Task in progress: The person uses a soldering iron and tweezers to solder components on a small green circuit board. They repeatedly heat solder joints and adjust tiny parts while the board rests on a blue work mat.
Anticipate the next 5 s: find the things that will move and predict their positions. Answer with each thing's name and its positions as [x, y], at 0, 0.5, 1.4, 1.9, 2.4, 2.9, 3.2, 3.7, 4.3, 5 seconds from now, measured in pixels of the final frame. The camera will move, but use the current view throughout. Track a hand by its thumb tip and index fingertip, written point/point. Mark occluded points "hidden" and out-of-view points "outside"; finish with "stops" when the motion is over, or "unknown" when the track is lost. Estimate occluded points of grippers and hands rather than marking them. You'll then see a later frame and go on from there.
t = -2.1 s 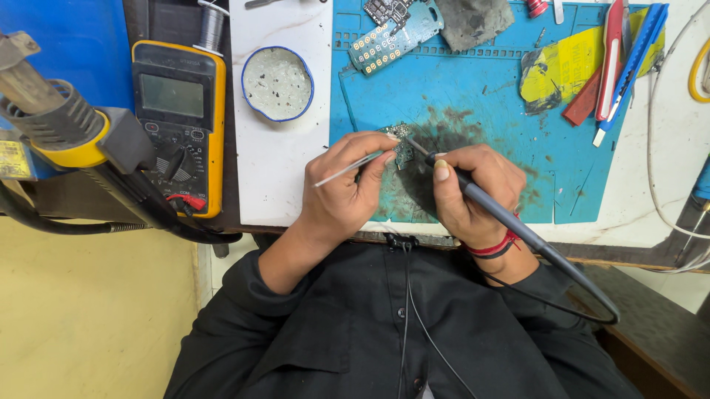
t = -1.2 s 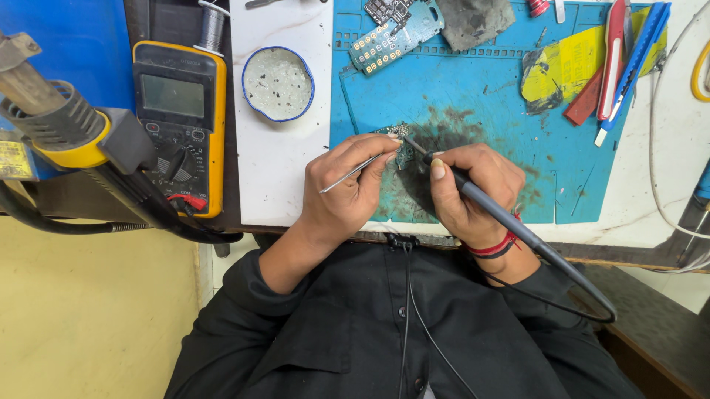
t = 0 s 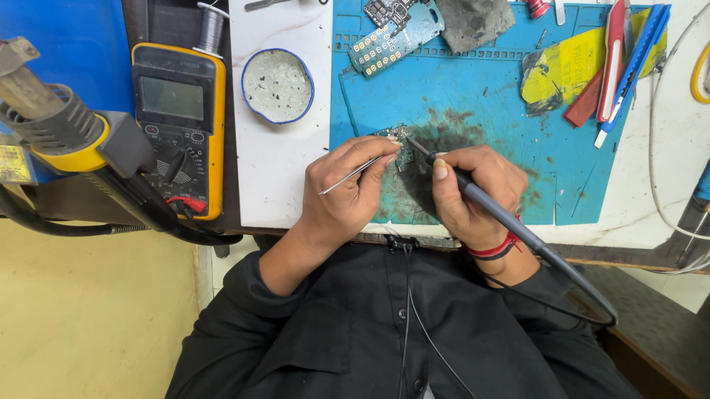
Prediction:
grey soldering iron: [484, 199] [484, 199] [429, 205] [477, 213] [465, 209] [463, 209] [463, 208] [464, 210] [463, 217] [468, 213]
metal tweezers: [358, 171] [358, 170] [316, 183] [333, 170] [339, 166] [340, 165] [340, 165] [340, 165] [330, 173] [345, 167]
small green circuit board: [401, 147] [401, 147] [390, 174] [394, 163] stops
left hand: [390, 154]/[393, 144] [391, 153]/[394, 144] [359, 165]/[352, 151] [371, 159]/[370, 153] [375, 156]/[373, 152] [374, 155]/[372, 151] [375, 156]/[373, 152] [375, 155]/[373, 151] [371, 159]/[367, 153] [377, 160]/[376, 155]
right hand: [439, 159]/[447, 161] [440, 158]/[448, 161] [404, 175]/[415, 142] [430, 175]/[438, 170] [420, 170]/[428, 172] [417, 168]/[427, 171] [417, 169]/[427, 171] [416, 169]/[427, 172] [425, 181]/[439, 170] [424, 174]/[434, 174]

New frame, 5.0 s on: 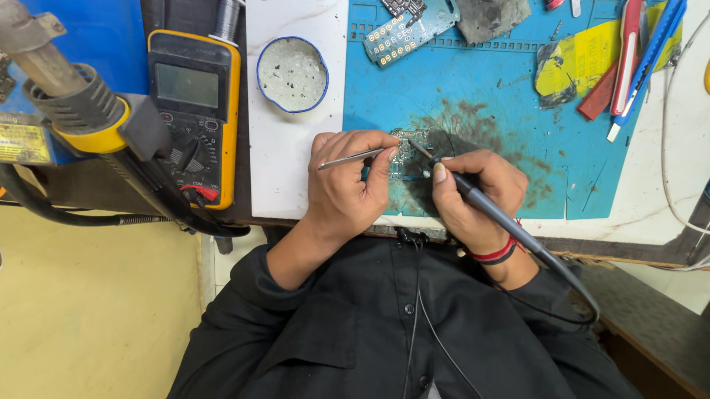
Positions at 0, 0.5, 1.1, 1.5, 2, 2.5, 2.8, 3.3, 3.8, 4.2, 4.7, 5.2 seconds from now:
grey soldering iron: [483, 204] [481, 207] [484, 208] [483, 208] [472, 212] [464, 193] [479, 211] [482, 218] [482, 219] [486, 224] [439, 201] [482, 211]
metal tweezers: [359, 156] [359, 156] [368, 162] [368, 162] [366, 161] [363, 163] [363, 162] [373, 171] [375, 169] [375, 167] [371, 164] [362, 157]
left hand: [392, 149]/[391, 144] [393, 149]/[391, 145] [399, 152]/[396, 148] [400, 151]/[397, 148] [398, 152]/[395, 148] [398, 151]/[393, 143] [396, 149]/[392, 142] [402, 156]/[401, 151] [404, 156]/[403, 151] [404, 158]/[402, 155] [401, 155]/[397, 149] [399, 151]/[395, 145]
right hand: [438, 164]/[449, 164] [440, 167]/[450, 167] [441, 168]/[452, 168] [441, 169]/[451, 170] [436, 168]/[443, 153] [430, 176]/[457, 133] [447, 173]/[456, 168] [445, 176]/[454, 175] [443, 176]/[452, 176] [446, 175]/[454, 171] [415, 172]/[429, 136] [446, 166]/[458, 152]

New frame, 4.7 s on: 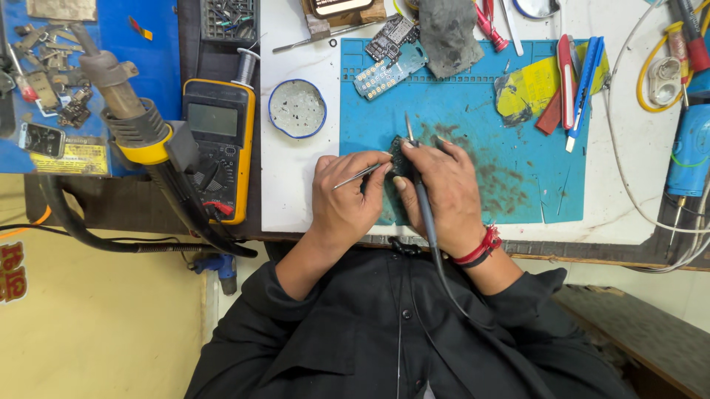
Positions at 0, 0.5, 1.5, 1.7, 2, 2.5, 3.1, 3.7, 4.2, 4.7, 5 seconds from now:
grey soldering iron: [423, 199] [461, 209] [463, 203] [462, 202] [473, 205] [443, 211] [476, 199] [471, 198] stops
right hand: [401, 177]/[409, 145] [427, 172]/[436, 160] [424, 171]/[432, 169] [423, 171]/[432, 169] [432, 166]/[438, 161] [418, 174]/[424, 161] [433, 167]/[437, 168] stops

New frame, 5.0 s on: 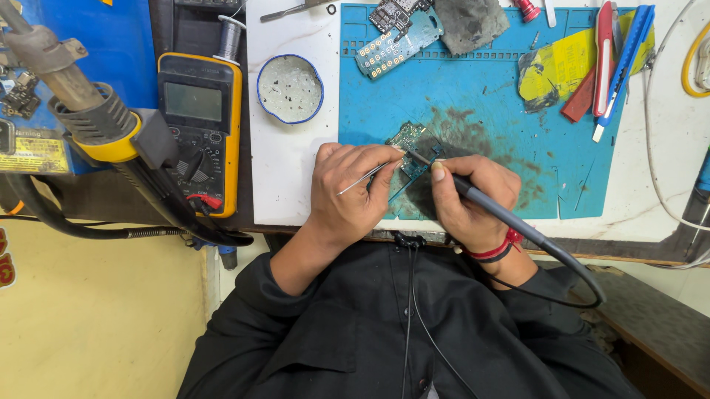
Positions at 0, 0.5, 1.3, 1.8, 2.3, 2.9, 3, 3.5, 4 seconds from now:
grey soldering iron: [484, 202] [483, 202] [483, 202] [482, 202] [479, 201] [477, 200] [475, 200] [472, 200] [467, 204]
right hand: [438, 162]/[445, 167] [436, 163]/[443, 168] [437, 161]/[444, 165] [436, 161]/[443, 164] [433, 162]/[441, 162] [428, 163]/[438, 160] [428, 163]/[438, 158] [424, 165]/[435, 158] [422, 167]/[433, 160]

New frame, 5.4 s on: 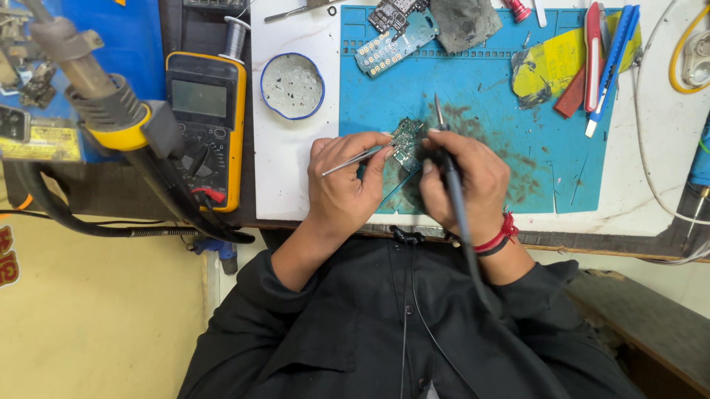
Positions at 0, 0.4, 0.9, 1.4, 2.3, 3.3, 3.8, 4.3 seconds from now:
grey soldering iron: [454, 188] [433, 201] [480, 198] stops
metal tweezers: [358, 158] [348, 180] [377, 207] [373, 200] stops
left hand: [389, 148]/[385, 141] [386, 168]/[376, 156] [403, 184]/[404, 173] [399, 177]/[400, 169] stops
right hand: [432, 162]/[435, 135] [406, 182]/[422, 149] [447, 161]/[458, 157] stops

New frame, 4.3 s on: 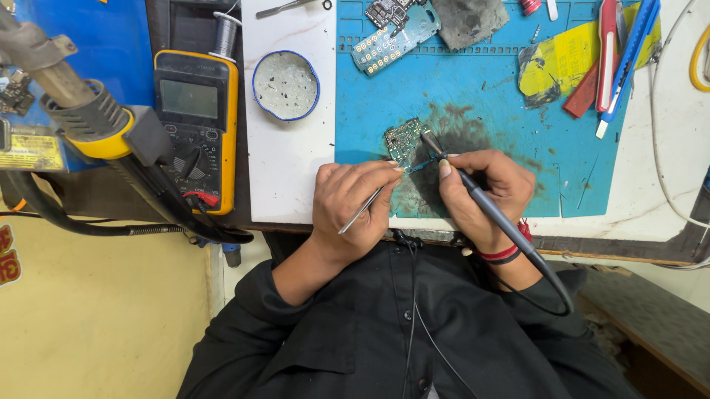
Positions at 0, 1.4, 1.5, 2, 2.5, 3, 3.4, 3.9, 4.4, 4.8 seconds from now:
grey soldering iron: [481, 199] [491, 208] [486, 214] stops
metal tweezers: [367, 203] [357, 175] stops
left hand: [396, 180]/[396, 171] [390, 164]/[386, 154] [390, 164]/[386, 155] stops
right hand: [448, 163]/[456, 159] [451, 173]/[460, 165] [448, 178]/[454, 175] [438, 178]/[445, 178] stops

